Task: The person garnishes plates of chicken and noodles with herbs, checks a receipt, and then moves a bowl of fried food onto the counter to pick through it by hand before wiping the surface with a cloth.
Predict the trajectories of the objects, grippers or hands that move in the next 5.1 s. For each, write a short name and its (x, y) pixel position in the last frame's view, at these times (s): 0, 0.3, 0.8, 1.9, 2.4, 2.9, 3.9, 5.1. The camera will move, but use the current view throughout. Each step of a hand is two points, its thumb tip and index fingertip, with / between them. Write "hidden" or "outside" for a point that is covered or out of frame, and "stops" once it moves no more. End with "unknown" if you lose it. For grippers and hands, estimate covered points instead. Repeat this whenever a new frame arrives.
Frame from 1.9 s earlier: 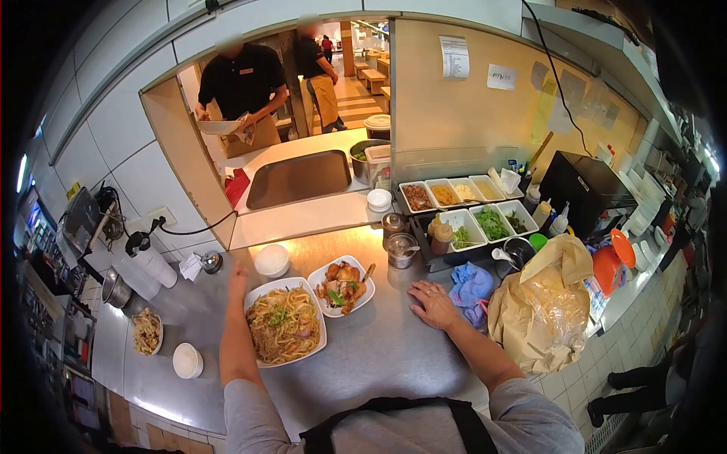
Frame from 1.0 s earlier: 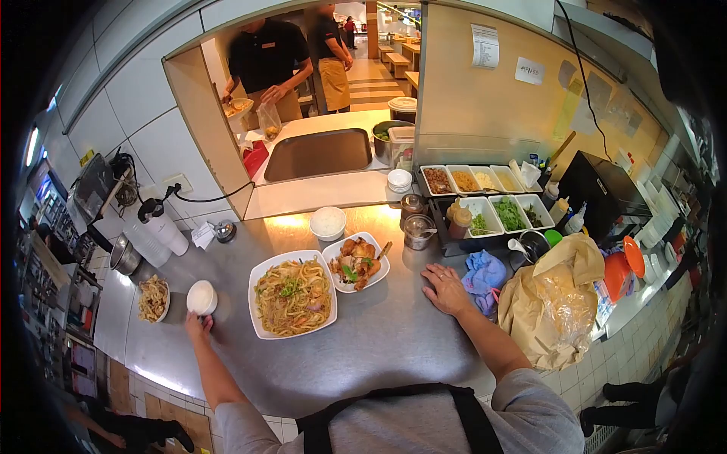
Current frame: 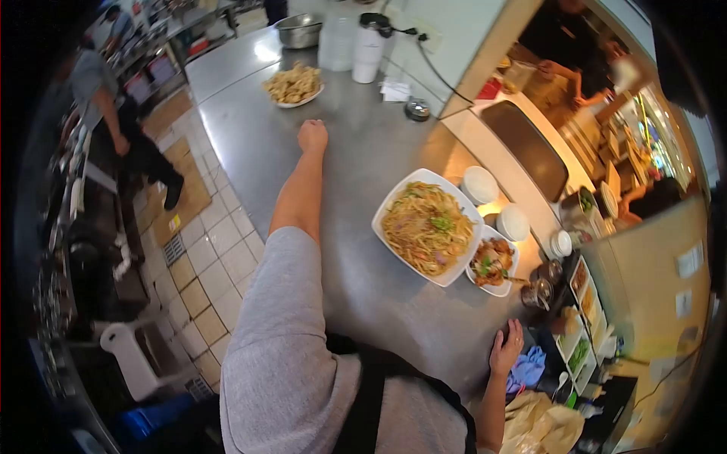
white bowl of fried food: (293, 85) (293, 85) (295, 89) (455, 375) (487, 407) (489, 398) (500, 404) (499, 404)
left hand: (317, 120)/(316, 125) (284, 112)/(282, 115) (280, 100)/(286, 107) (421, 367)/(429, 361) (450, 404)/(471, 379) (455, 397)/(473, 379) (458, 401)/(489, 369) (458, 409)/(494, 373)
right hand: (501, 334)/(512, 322) (501, 331)/(511, 319) (503, 334)/(515, 323) (488, 406)/(499, 392) (477, 428)/(497, 414) (475, 418)/(494, 410) (477, 425)/(505, 417) (485, 424)/(514, 417)

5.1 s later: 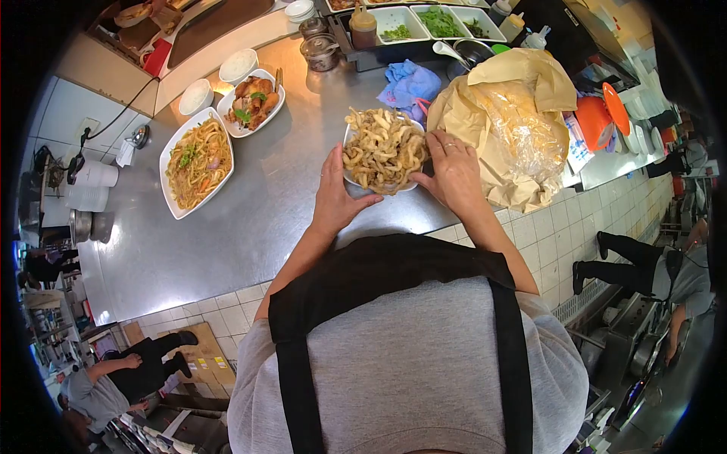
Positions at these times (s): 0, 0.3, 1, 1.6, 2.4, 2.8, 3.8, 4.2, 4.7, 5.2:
small piece of fried food: hidden hidden hidden hidden hidden hidden (336, 117) (431, 161) (577, 61) hidden
left hand: (378, 199)/(339, 144) (384, 197)/(337, 146) (377, 177)/(334, 139) (382, 185)/(340, 141) (385, 192)/(380, 181) (399, 188)/(398, 180) (333, 129)/(329, 120) (422, 174)/(426, 154) (354, 136)/(346, 126) (348, 131)/(340, 116)
right hand: (420, 175)/(430, 134) (391, 163)/(410, 133) (411, 179)/(417, 169) (412, 187)/(412, 182) (415, 190)/(415, 184) (417, 192)/(415, 184) (428, 208)/(422, 200) (437, 170)/(436, 153) (583, 63)/(583, 63) (500, 47)/(502, 44)

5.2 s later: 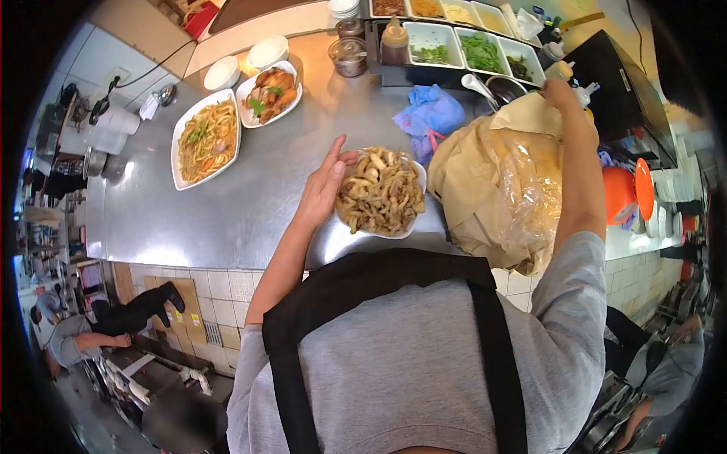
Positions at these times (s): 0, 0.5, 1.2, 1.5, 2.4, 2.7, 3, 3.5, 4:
small white bowl of rice: (222, 73) (222, 73) (222, 73) (222, 59) (241, 28) stops
white bowl of fried food: (381, 192) (381, 192) (350, 181) (294, 158) (264, 79) stops
square white plate of noodles: (206, 140) (206, 140) (195, 132) (191, 114) (195, 73) stops
white plate of chicken with herbs: (269, 94) (269, 94) (269, 94) (269, 94) (262, 39) stops
left hand: (340, 161)/(341, 138) (295, 159)/(302, 156) (199, 164)/(200, 162) (195, 142)/(199, 139) (192, 110)/(197, 114) (211, 153)/(203, 142) (229, 167)/(212, 154) unknown
right hand: (541, 93)/(544, 90) (488, 191)/(481, 181) (380, 206)/(378, 203) (321, 175)/(320, 167) (287, 83)/(287, 84) (298, 51)/(310, 56) outside unknown

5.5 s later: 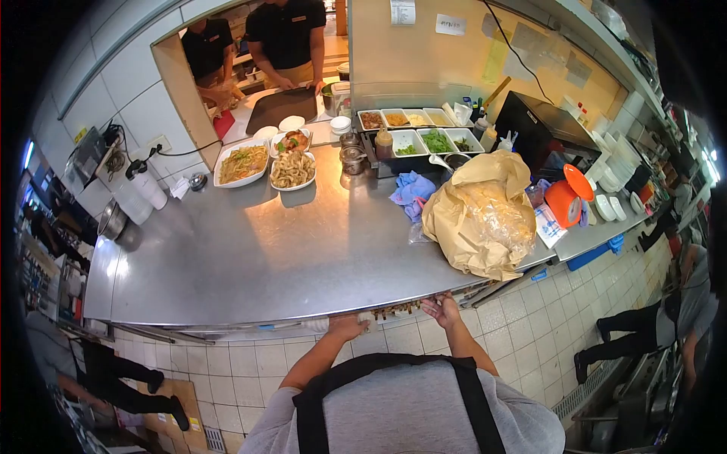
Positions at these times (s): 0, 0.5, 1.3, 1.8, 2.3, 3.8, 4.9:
white and pink striped towel: (318, 325) (318, 325) (318, 325) (318, 325) (318, 345) (328, 345) (292, 362)
cream cloth towel: (366, 319) (365, 340) (374, 339) (378, 334) stops
left hand: (367, 322)/(358, 308) (364, 335)/(357, 326) (370, 344)/(362, 332) (375, 341)/(368, 328) (305, 343)/(298, 328) (331, 342)/(332, 337) (279, 381)/(286, 366)
right hand: (436, 295)/(437, 289) (429, 333)/(426, 327) (391, 352)/(384, 348) (380, 345)/(379, 347) (387, 345)/(387, 342) (383, 350)/(387, 341) (385, 344)/(389, 336)

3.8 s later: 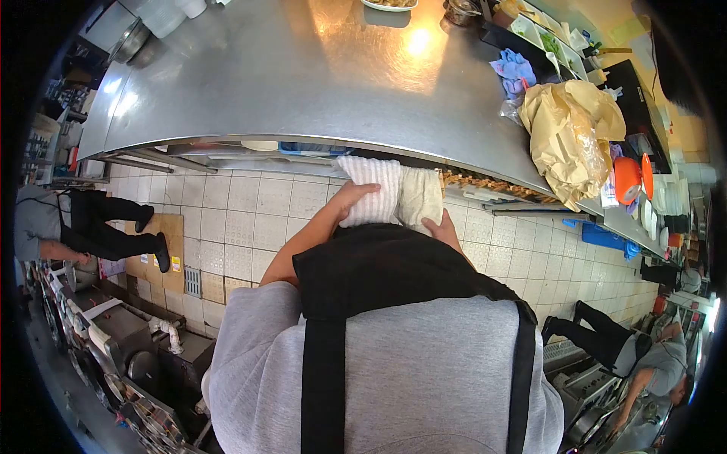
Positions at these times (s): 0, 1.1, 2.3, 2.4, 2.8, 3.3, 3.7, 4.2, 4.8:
white and pink striped towel: (370, 188) (336, 196) (355, 178) (354, 184) (361, 161) (371, 169) (376, 173) (361, 151) (361, 151)
cream cloth towel: (421, 197) (415, 193) (414, 199) (414, 198) (415, 194) (412, 168) (402, 188) (412, 169) (412, 169)
left hand: (376, 186)/(375, 180) (315, 217)/(322, 200) (395, 157)/(386, 145) (387, 161)/(379, 144) (334, 167)/(343, 152) (339, 167)/(335, 152) (333, 169)/(335, 154) (397, 170)/(392, 155) (389, 163)/(392, 156)
right hand: (426, 215)/(430, 207) (426, 209)/(431, 202) (425, 226)/(432, 221) (425, 223)/(430, 214) (429, 220)/(434, 208) (432, 182)/(432, 165) (407, 189)/(402, 166) (426, 236)/(425, 230) (440, 245)/(438, 242)

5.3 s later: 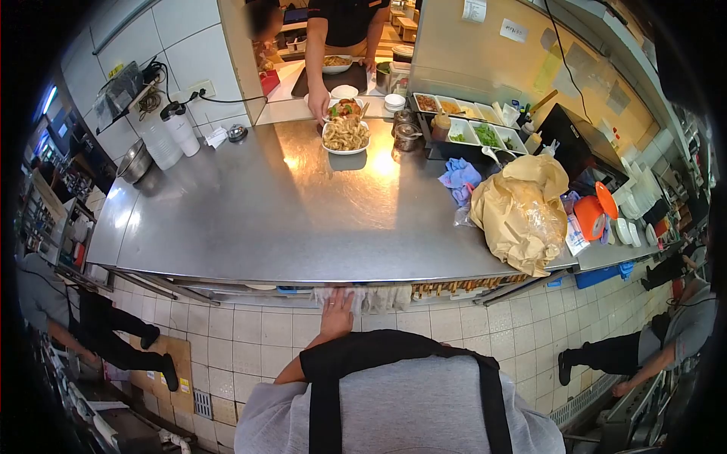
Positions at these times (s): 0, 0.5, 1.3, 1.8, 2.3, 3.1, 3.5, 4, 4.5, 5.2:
blue and white pack of plastic bags: (576, 236) (576, 236) (576, 236) (576, 236) (576, 236) (591, 203) (514, 204) (412, 244) (418, 242) (408, 244)
orange kitchen scale: (594, 212) (594, 212) (594, 212) (594, 212) (594, 212) (594, 212) (594, 212) (594, 216) (587, 216) (563, 218)
left hand: (349, 312)/(351, 293) (354, 218)/(356, 216) (354, 144)/(352, 143) (375, 187)/(376, 185) (379, 220)/(375, 213) (573, 232)/(569, 225) (507, 213)/(500, 202) (405, 258)/(398, 254) (411, 255)/(404, 252) (404, 257)/(396, 254)
right hand: (423, 351)/(420, 352) (424, 255)/(425, 242) (425, 253)/(428, 235) (426, 257)/(429, 239) (547, 251)/(543, 252) (588, 235)/(591, 229) (596, 227)/(602, 225) (596, 213)/(604, 211) (589, 214)/(601, 214) (584, 212)/(583, 209)

